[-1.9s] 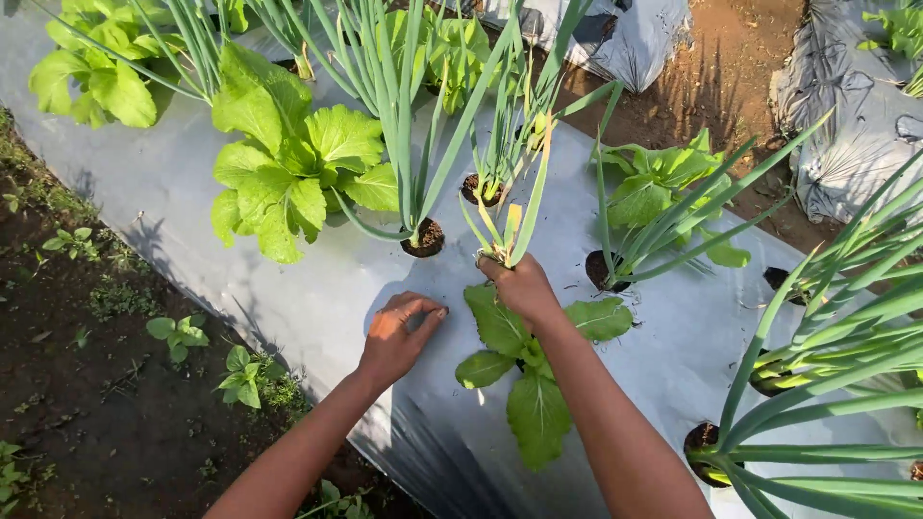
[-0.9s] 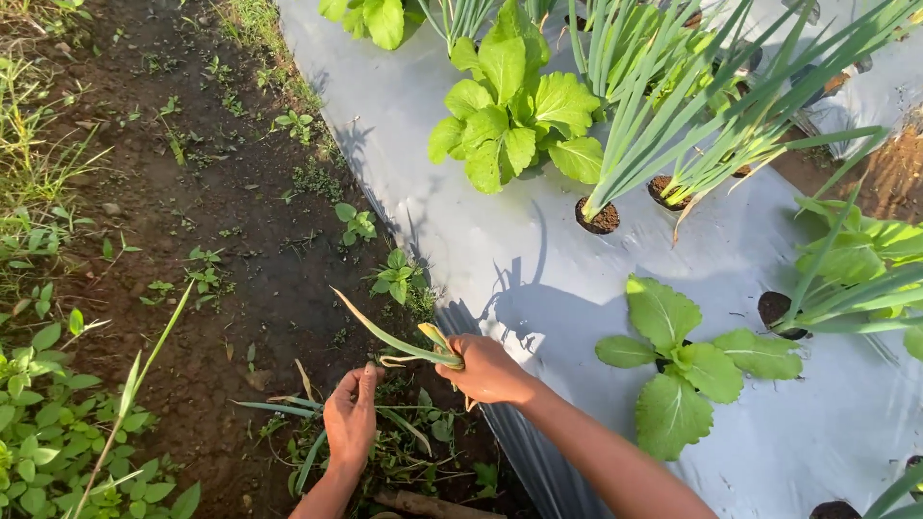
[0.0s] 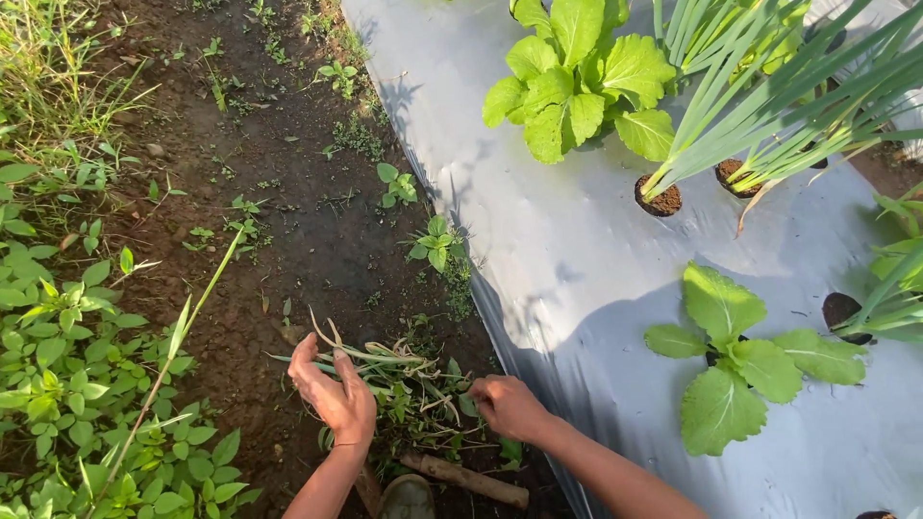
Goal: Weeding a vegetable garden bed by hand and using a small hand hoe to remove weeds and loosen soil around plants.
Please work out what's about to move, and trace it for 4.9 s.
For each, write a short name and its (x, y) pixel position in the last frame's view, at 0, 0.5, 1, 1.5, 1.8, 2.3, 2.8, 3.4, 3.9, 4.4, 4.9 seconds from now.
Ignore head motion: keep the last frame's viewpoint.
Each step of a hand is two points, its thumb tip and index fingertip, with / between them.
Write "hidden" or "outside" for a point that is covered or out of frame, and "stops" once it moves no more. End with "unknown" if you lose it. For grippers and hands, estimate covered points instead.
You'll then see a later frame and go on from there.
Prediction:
left hand: (338, 355)/(314, 339) (418, 376)/(424, 365) (428, 338)/(434, 331) (421, 274)/(420, 273) (439, 273)/(439, 266) (454, 302)/(449, 298) (464, 324)/(457, 312) (464, 329)/(462, 322) (462, 326)/(459, 319) (455, 335)/(450, 324) (448, 333)/(444, 324)
right hand: (481, 404)/(468, 398) (503, 429)/(507, 436) (444, 359)/(447, 362) (468, 320)/(472, 327) (506, 293)/(521, 299) (481, 313)/(485, 305) (485, 311)/(486, 313) (473, 314)/(475, 315) (468, 310)/(467, 301) (465, 293)/(467, 291) (468, 305)/(460, 303)

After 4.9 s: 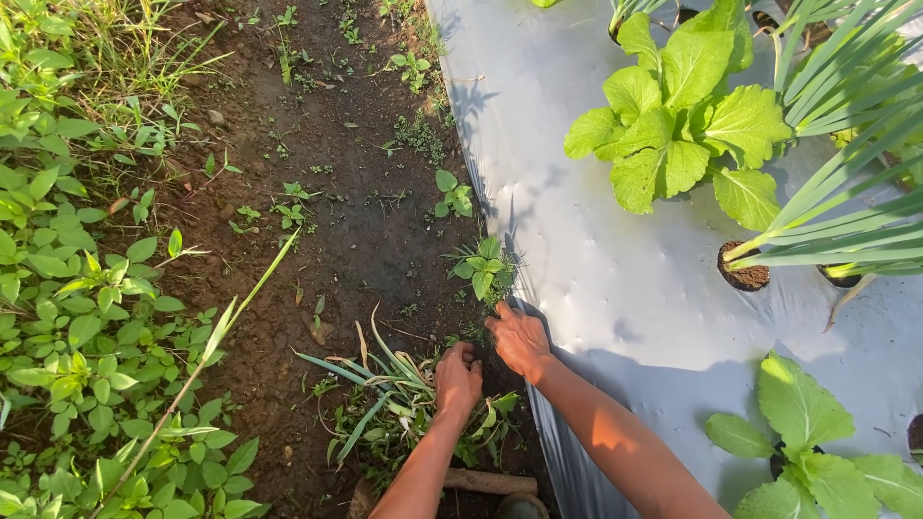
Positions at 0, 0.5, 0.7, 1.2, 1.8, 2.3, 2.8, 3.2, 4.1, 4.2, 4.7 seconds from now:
left hand: (475, 363)/(472, 351) (473, 362)/(463, 348) (472, 362)/(463, 347) (472, 365)/(464, 350) (468, 364)/(463, 352) (458, 347)/(453, 335) (470, 343)/(470, 337) (486, 354)/(483, 346) (472, 357)/(472, 347) (465, 354)/(459, 335) (466, 346)/(454, 328)
right hand: (500, 336)/(492, 332) (497, 330)/(491, 324) (497, 330)/(497, 322) (491, 346)/(487, 343) (478, 345)/(477, 339) (481, 342)/(486, 335) (514, 324)/(519, 319) (502, 307)/(505, 315) (502, 312)/(503, 310) (505, 305)/(504, 301) (495, 306)/(505, 303)

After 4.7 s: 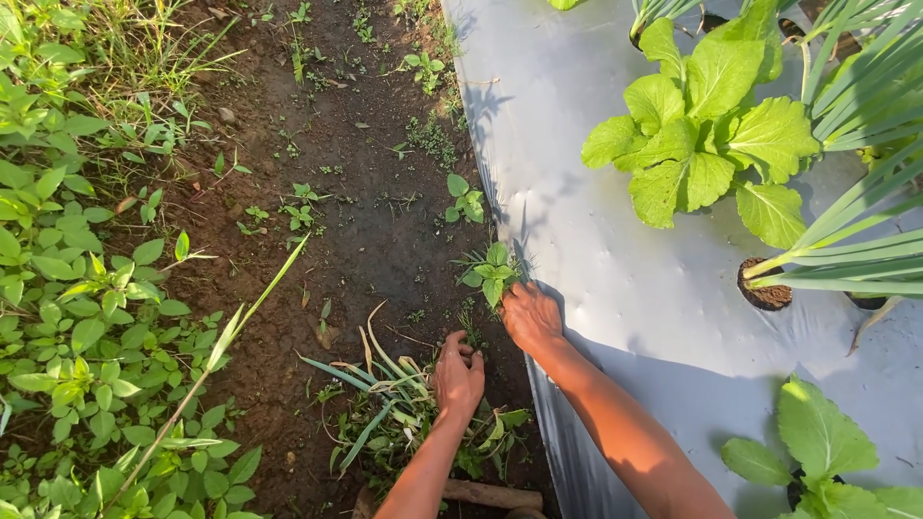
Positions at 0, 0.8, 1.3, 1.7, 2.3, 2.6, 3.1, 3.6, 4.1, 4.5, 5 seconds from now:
left hand: (472, 355)/(461, 335) (477, 354)/(469, 337) (458, 365)/(453, 346) (455, 357)/(460, 352) (464, 345)/(467, 341) (466, 329)/(465, 323) (474, 305)/(464, 299) (459, 316)/(449, 327) (432, 357)/(428, 362) (419, 326)/(406, 312) (424, 324)/(413, 331)
right hand: (502, 313)/(512, 310) (498, 299)/(509, 315) (465, 358)/(475, 340) (470, 352)/(469, 352) (507, 315)/(509, 312) (502, 307)/(507, 304) (500, 318)/(507, 322) (476, 323)/(480, 323) (450, 322)/(448, 314) stops

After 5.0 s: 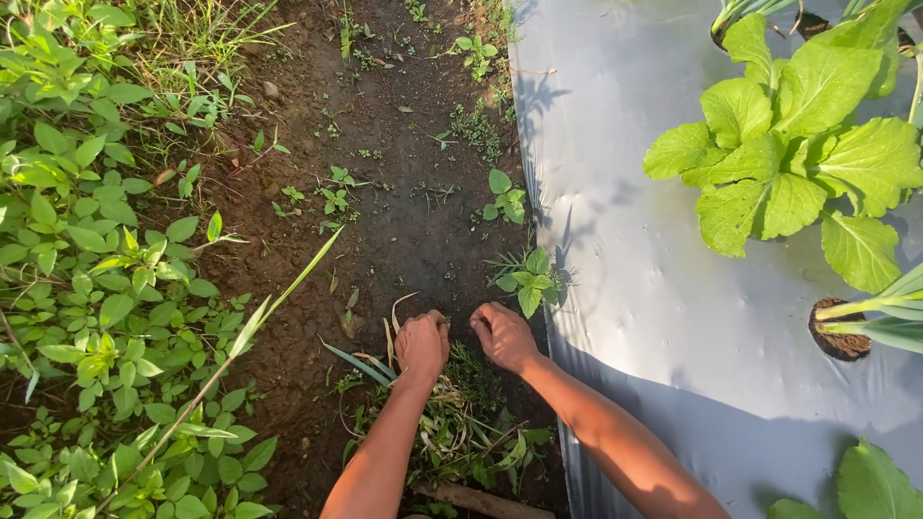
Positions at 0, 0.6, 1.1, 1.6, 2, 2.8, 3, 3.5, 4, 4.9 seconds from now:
small hand hoe with wooden handle: (453, 493) (453, 493) (453, 493) (453, 493) (453, 493) (453, 493) (453, 493) (453, 493) (444, 466) (546, 322)
pile of pulled weeds and onion leaves: (443, 412) (438, 432) (445, 424) (425, 335) (416, 329) (409, 330) (418, 331) (415, 318) (420, 313) (401, 322)
left hand: (450, 322)/(439, 328) (447, 452)/(449, 390) (433, 430)/(472, 397) (412, 348)/(425, 309) (436, 377)/(425, 309) (428, 410)/(423, 423) (442, 373)/(426, 357) (422, 345)/(413, 325) (407, 331)/(426, 307) (464, 210)/(450, 196)
right hand: (472, 322)/(474, 323) (486, 357)/(487, 364) (508, 415)/(514, 404) (480, 499)/(480, 452) (464, 479)/(486, 443) (475, 400)/(474, 379) (457, 373)/(461, 346) (453, 470)/(462, 443) (481, 491)/(485, 462) (550, 366)/(557, 362)

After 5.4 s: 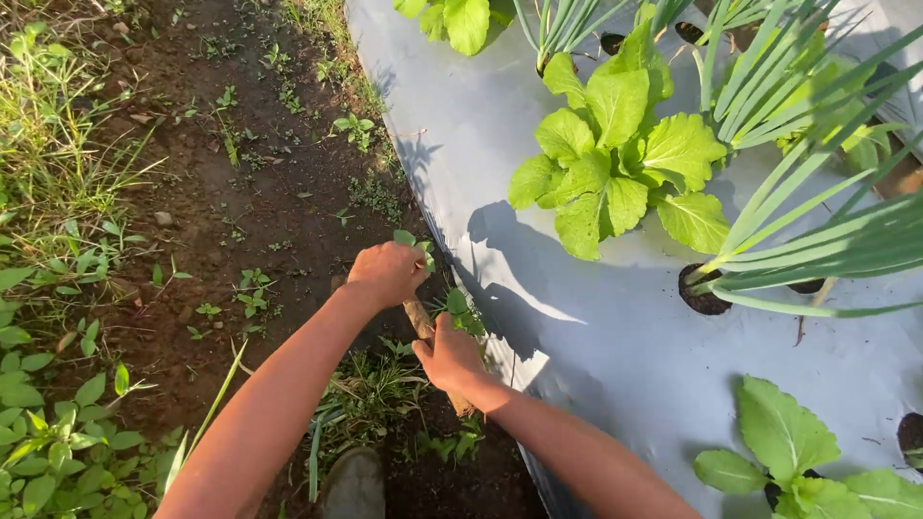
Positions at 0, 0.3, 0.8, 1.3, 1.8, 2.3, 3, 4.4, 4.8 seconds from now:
small hand hoe with wooden handle: (421, 320) (389, 337) (382, 316) stops
small broadleaf weed: (463, 311) (463, 311) (475, 348) (447, 371) (441, 365) (427, 374) hidden hidden hidden
left hand: (424, 270)/(419, 268) (413, 301)/(412, 296) (452, 347)/(462, 333) (426, 362)/(436, 354) (427, 367)/(439, 359) (422, 366)/(426, 365) (421, 389)/(419, 382) (438, 331)/(442, 327) (449, 324)/(454, 313)
right hand: (417, 343)/(442, 322) (394, 368)/(408, 352) (485, 432)/(476, 412) (507, 367)/(507, 363) (452, 370)/(458, 359) (438, 380)/(434, 378) (456, 342)/(457, 354) (463, 336)/(455, 346) (455, 355)/(449, 368)

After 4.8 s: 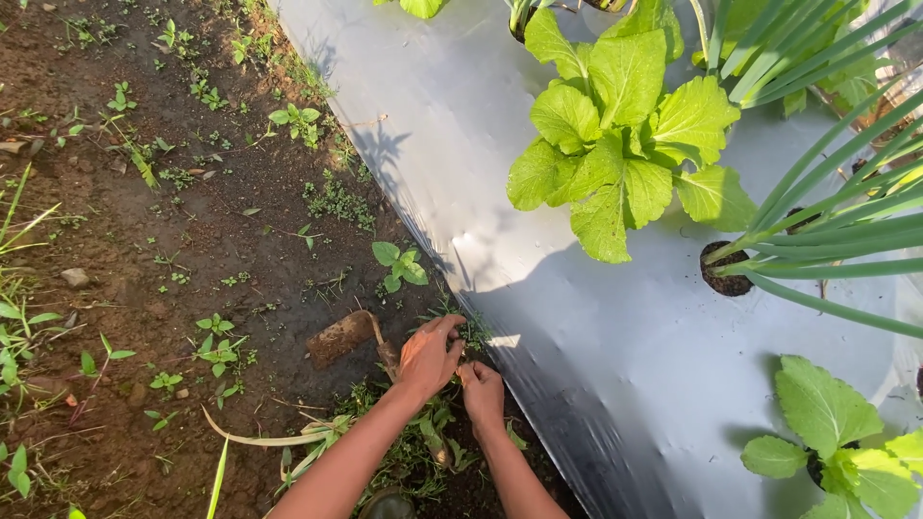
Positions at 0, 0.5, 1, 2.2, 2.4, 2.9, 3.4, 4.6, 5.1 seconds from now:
left hand: (460, 340)/(461, 325) (451, 349)/(458, 340) (443, 358)/(452, 347) (457, 337)/(455, 345) (453, 337)/(455, 343) (450, 337)/(453, 342) (452, 340)/(453, 345) (446, 336)/(454, 327) (442, 329)/(444, 328)
right hand: (465, 365)/(463, 382) (481, 347)/(467, 368) (471, 350)/(484, 366) (468, 354)/(472, 344) (463, 350)/(471, 344) (462, 360)/(469, 347) (466, 362)/(467, 370) (470, 364)/(476, 377) (467, 350)/(466, 352)

